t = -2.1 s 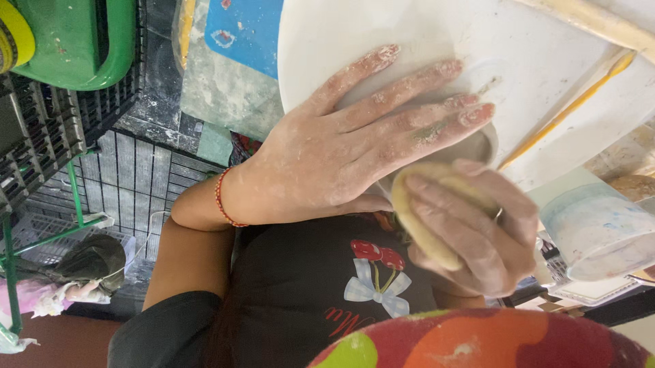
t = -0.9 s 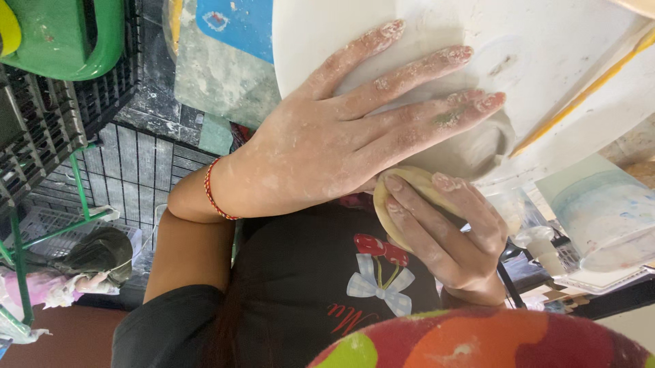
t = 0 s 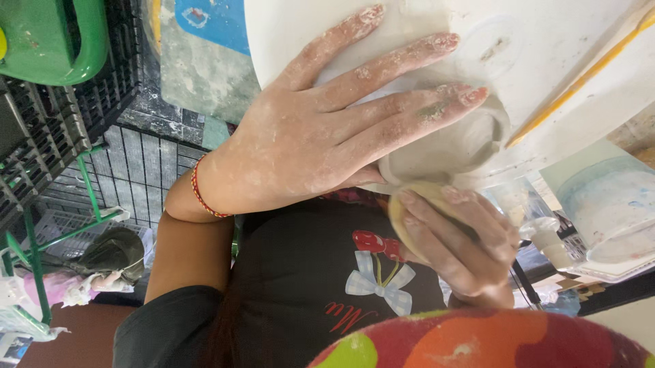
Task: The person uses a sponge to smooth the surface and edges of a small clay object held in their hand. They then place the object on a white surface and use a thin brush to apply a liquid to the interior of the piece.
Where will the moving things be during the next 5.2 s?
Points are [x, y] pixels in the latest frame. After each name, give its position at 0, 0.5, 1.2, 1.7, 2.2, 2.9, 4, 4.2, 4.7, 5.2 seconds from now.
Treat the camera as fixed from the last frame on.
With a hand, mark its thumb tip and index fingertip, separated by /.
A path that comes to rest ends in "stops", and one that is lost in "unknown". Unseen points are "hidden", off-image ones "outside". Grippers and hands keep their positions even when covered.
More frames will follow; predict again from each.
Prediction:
round yellow sponge: [428, 217] [416, 216] [472, 208] [480, 194] [463, 206] [460, 237] [549, 158] [529, 178] [474, 180] [527, 172]
small gray clay dish: [443, 136] [450, 134] [453, 142] [448, 145] [451, 144] [450, 144] [459, 138] [453, 140] [451, 134] [450, 143]
left hand: [387, 145]/[453, 100] [385, 160]/[454, 119] [375, 200]/[479, 120] [394, 198]/[478, 116] [383, 203]/[481, 111] [408, 203]/[497, 117] [396, 204]/[485, 144] [425, 204]/[506, 127] [408, 205]/[485, 105] [410, 200]/[484, 98]
right hand: [396, 237]/[412, 218] [389, 222]/[407, 218] [428, 211]/[457, 201] [437, 207]/[472, 191] [428, 210]/[461, 194] [419, 260]/[443, 239] [521, 161]/[554, 145] [513, 174]/[549, 152] [447, 179]/[477, 162] [482, 177]/[517, 156]

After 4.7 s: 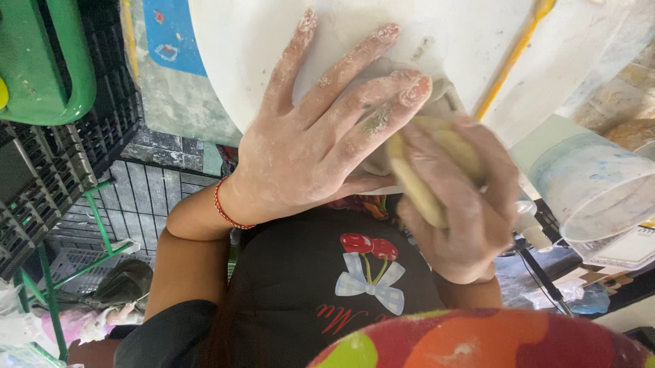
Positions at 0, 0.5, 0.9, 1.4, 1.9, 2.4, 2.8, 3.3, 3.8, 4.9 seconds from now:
round yellow sponge: [432, 164] [478, 151] [463, 187] [476, 158] [480, 169] [468, 171] [481, 163] [468, 214] [412, 207] [393, 222]
small gray clay dish: [404, 125] [405, 132] [412, 131] [413, 129] [412, 130] [413, 128] [412, 130] [420, 132] [423, 125] [436, 124]
left hand: [382, 196]/[420, 93] [384, 191]/[419, 88] [395, 182]/[411, 83] [391, 191]/[405, 81] [399, 188]/[404, 85] [394, 187]/[412, 76] [396, 189]/[410, 75] [374, 195]/[419, 93] [380, 183]/[420, 83] [381, 182]/[421, 96]
right hand: [413, 167]/[427, 145] [444, 162]/[463, 136] [440, 182]/[457, 162] [438, 159]/[457, 145] [453, 176]/[471, 162] [438, 180]/[461, 167] [448, 168]/[470, 157] [439, 221]/[470, 193] [389, 220]/[417, 202] [382, 224]/[403, 210]

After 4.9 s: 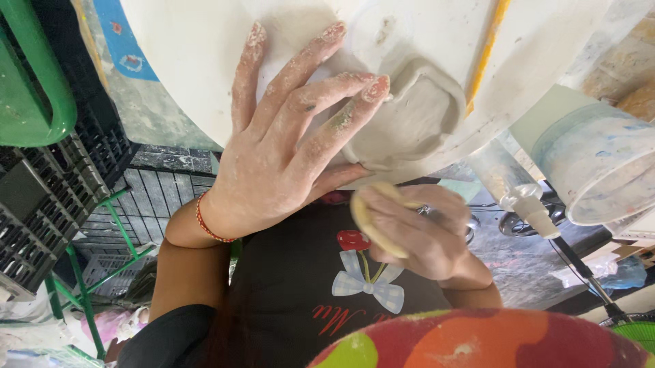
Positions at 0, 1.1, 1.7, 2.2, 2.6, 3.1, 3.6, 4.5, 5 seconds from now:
round yellow sponge: [382, 217] [371, 215] [377, 221] [407, 204] [440, 206] [393, 160] [390, 148] [438, 198] [425, 190]
left hand: [362, 178]/[382, 88] [356, 175]/[381, 94] [353, 166]/[375, 98] [344, 171]/[361, 94] [347, 182]/[366, 100] [366, 183]/[354, 86] [350, 167]/[358, 89] [360, 174]/[362, 89] [362, 184]/[367, 95]
right hand: [372, 220]/[390, 205] [358, 222]/[377, 209] [355, 231]/[378, 218] [370, 218]/[403, 195] [416, 219]/[440, 204] [367, 175]/[385, 152] [361, 161]/[370, 140] [403, 175]/[445, 205] [404, 156]/[442, 196]

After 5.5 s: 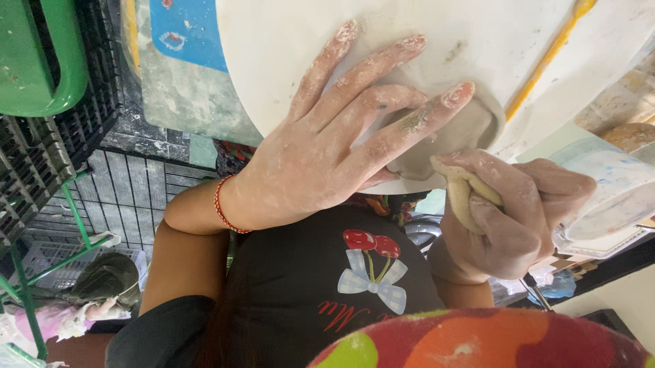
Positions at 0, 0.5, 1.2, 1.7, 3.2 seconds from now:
round yellow sponge: [466, 194] [466, 180] [468, 179] [472, 172] outside
small gray clay dish: [445, 133] [442, 135] [439, 139] [437, 139] [413, 118]
left hand: [388, 164]/[441, 108] [379, 145]/[430, 105] [381, 150]/[426, 112] [384, 143]/[438, 110] [289, 35]/outside
right hand: [439, 158]/[481, 200] [439, 141]/[466, 185] [421, 133]/[462, 177] [423, 126]/[452, 174] [391, 186]/[451, 168]

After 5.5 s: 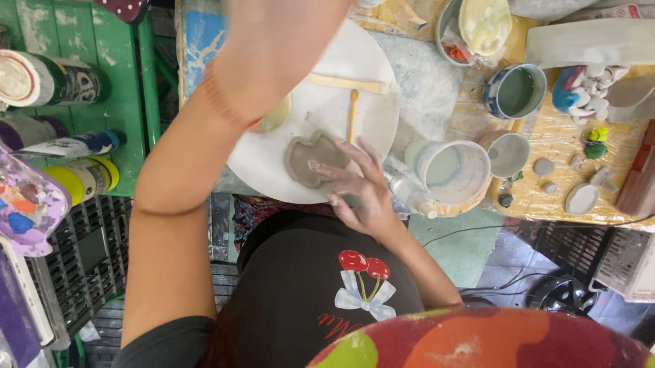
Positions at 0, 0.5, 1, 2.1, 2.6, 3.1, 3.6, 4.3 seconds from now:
small gray clay dish: [316, 159] [316, 159] [301, 178] [308, 175] stops
thin blue paintbrush: hidden [376, 164] [330, 212] [323, 210] [332, 223] [337, 220] [352, 223] [343, 222]
left hand: [305, 18]/[314, 9] [284, 161]/[284, 138] [234, 168]/[261, 145] [233, 178]/[263, 145] [235, 181]/[259, 144] [237, 183]/[266, 148] stops
right hand: [323, 194]/[339, 183] [379, 174]/[376, 160] [322, 206]/[333, 210] [317, 210]/[330, 210] [319, 216]/[334, 217] [326, 215]/[342, 217] [338, 217]/[352, 218] [330, 216]/[344, 219]

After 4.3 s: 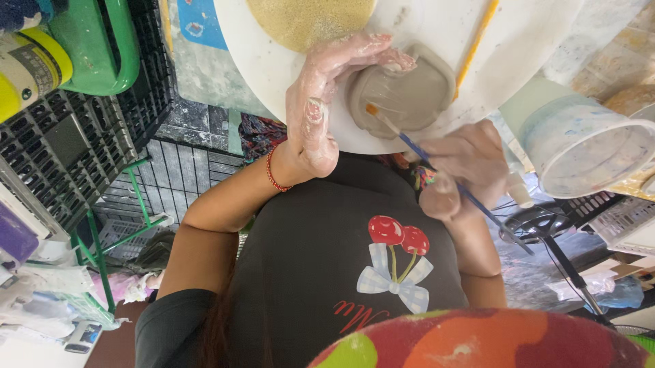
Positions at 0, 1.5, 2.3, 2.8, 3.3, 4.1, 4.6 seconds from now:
small gray clay dish: [401, 92] [411, 92] [414, 91] stops
thin blue paintbrush: [446, 178] [446, 171] [465, 186] [467, 200] [460, 192] [466, 202] [451, 180]
left hand: [316, 100]/[371, 41] [328, 97]/[383, 41] [332, 99]/[385, 44] stops
right hand: [436, 169]/[440, 169] [444, 165]/[445, 165] [451, 173]/[448, 175] [443, 179]/[452, 183] [448, 200]/[455, 165] [445, 187]/[458, 170] [436, 181]/[456, 160]

